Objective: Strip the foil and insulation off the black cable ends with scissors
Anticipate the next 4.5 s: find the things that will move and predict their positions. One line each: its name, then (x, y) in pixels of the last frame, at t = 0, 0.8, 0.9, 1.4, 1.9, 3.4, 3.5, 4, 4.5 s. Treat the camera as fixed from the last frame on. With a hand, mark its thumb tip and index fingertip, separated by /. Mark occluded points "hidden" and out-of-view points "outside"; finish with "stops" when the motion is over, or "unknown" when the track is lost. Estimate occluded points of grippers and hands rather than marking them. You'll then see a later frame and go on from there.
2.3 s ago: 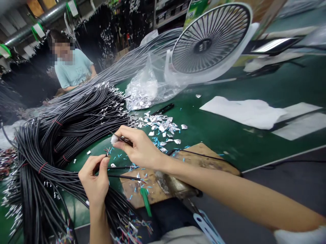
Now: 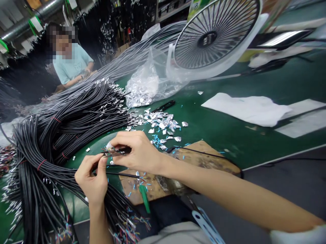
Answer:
small dark snip scissors: (117, 151) (122, 138) (127, 146) (124, 147) (122, 147) (119, 147) (125, 140) (123, 145) (121, 145)
black cable with colored wires: (97, 164) (100, 160) (100, 160) (101, 161) (104, 160) hidden hidden hidden hidden
black cable with colored wires: hidden hidden hidden hidden hidden hidden (113, 199) (94, 154) (96, 156)
left hand: (104, 156)/(107, 157) (101, 156)/(106, 168) (100, 155)/(106, 167) (101, 155)/(107, 168) (103, 155)/(108, 171) (122, 207)/(123, 214) (117, 191)/(118, 195) (101, 146)/(104, 146) (99, 152)/(103, 151)
right hand: (111, 153)/(110, 153) (112, 150)/(107, 148) (112, 150)/(105, 147) (112, 153)/(104, 149) (107, 155)/(101, 146) (115, 149)/(106, 152) (114, 141)/(105, 143) (107, 150)/(108, 151) (108, 146)/(104, 145)

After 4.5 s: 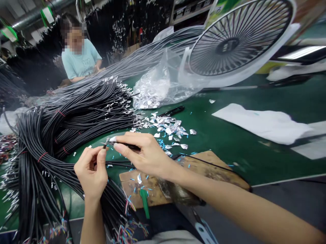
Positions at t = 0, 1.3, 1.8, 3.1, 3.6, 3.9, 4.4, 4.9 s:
small dark snip scissors: (127, 145) (131, 145) (137, 135) (130, 145) (128, 147) (127, 139) (125, 159) (121, 162)
black cable with colored wires: (99, 153) (105, 156) (108, 158) (103, 156) (106, 158) (107, 159) (105, 162) (106, 166)
left hand: (103, 150)/(107, 149) (113, 150)/(112, 149) (114, 152)/(118, 162) (110, 152)/(111, 152) (115, 153)/(118, 152) (112, 153)/(113, 154) (110, 153)/(114, 155) (113, 157)/(121, 155)
right hand: (113, 144)/(109, 144) (120, 147)/(121, 159) (123, 135)/(115, 137) (117, 146)/(116, 152) (123, 149)/(120, 151) (117, 145)/(128, 154) (126, 147)/(118, 153) (132, 150)/(122, 154)

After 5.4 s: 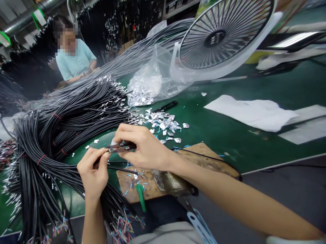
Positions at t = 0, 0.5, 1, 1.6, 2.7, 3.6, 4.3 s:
black cable with colored wires: (101, 159) (102, 156) (93, 160) (95, 159) (98, 157) (100, 159) (100, 159)
left hand: (107, 151)/(110, 150) (104, 150)/(110, 155) (98, 153)/(98, 154) (100, 153)/(100, 153) (98, 149)/(104, 163) (107, 151)/(109, 154) (106, 151)/(109, 157)
right hand: (118, 147)/(116, 150) (112, 145)/(111, 149) (106, 148)/(101, 152) (107, 148)/(102, 152) (108, 146)/(104, 148) (106, 144)/(114, 150) (110, 150)/(121, 157)

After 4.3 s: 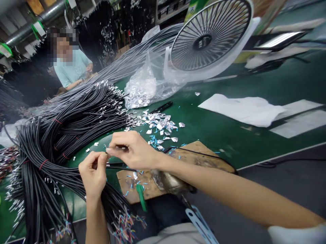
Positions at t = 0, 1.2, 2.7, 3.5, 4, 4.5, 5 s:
small dark snip scissors: (121, 147) (121, 138) (122, 149) (122, 143) (119, 140) (120, 135) (112, 153)
left hand: (105, 153)/(109, 159) (107, 155)/(107, 154) (94, 155)/(103, 162) (105, 155)/(107, 157) stops
right hand: (109, 151)/(119, 158) (111, 148)/(115, 152) (106, 147)/(105, 155) (111, 147)/(109, 151) (108, 147)/(115, 150) (104, 152)/(112, 151) (118, 148)/(114, 152)

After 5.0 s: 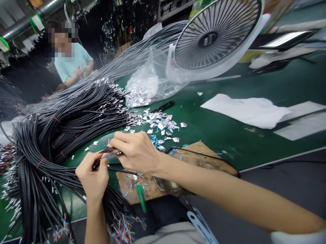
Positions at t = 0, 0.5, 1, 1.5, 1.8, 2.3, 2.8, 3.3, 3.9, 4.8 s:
small dark snip scissors: (112, 153) (112, 158) (136, 115) (109, 159) (122, 137) (131, 126) (121, 142) (120, 144) (124, 140) (123, 129)
black cable with colored wires: (97, 163) (96, 165) (95, 161) (98, 164) (101, 158) (99, 158) (99, 161) (101, 159) (103, 160) (100, 160)
left hand: (105, 155)/(108, 156) (105, 155)/(105, 158) (102, 156)/(106, 160) (105, 158)/(108, 158) (107, 152)/(109, 159) (104, 155)/(105, 158) (105, 155)/(103, 160) (105, 155)/(106, 157) (104, 153)/(107, 166) (105, 157)/(103, 164)
right hand: (118, 149)/(114, 152) (113, 151)/(116, 155) (118, 128)/(126, 136) (113, 147)/(112, 154) (106, 143)/(117, 155) (111, 126)/(120, 140) (107, 142)/(113, 149) (106, 143)/(115, 152) (106, 150)/(117, 160) (107, 132)/(118, 139)

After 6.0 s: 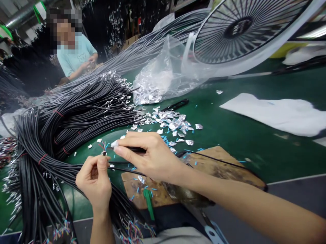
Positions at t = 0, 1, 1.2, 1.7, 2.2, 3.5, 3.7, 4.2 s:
small dark snip scissors: (133, 149) (132, 147) (130, 148) (132, 140) (159, 111) (136, 145) stops
black cable with colored wires: (101, 159) (105, 161) (106, 162) (109, 161) (107, 162) (107, 161) (107, 162) (109, 163)
left hand: (103, 155)/(109, 160) (112, 156)/(111, 157) (114, 155)/(114, 155) (116, 154)/(117, 157) (110, 157)/(115, 168) (113, 157)/(113, 161) (111, 158)/(115, 163) (113, 161)/(116, 170)
right hand: (114, 147)/(113, 154) (112, 147)/(119, 153) (126, 144)/(122, 152) (122, 143)/(129, 146) (139, 117)/(142, 125) (122, 147)/(119, 153) (121, 146)/(123, 157) (124, 149)/(126, 159)

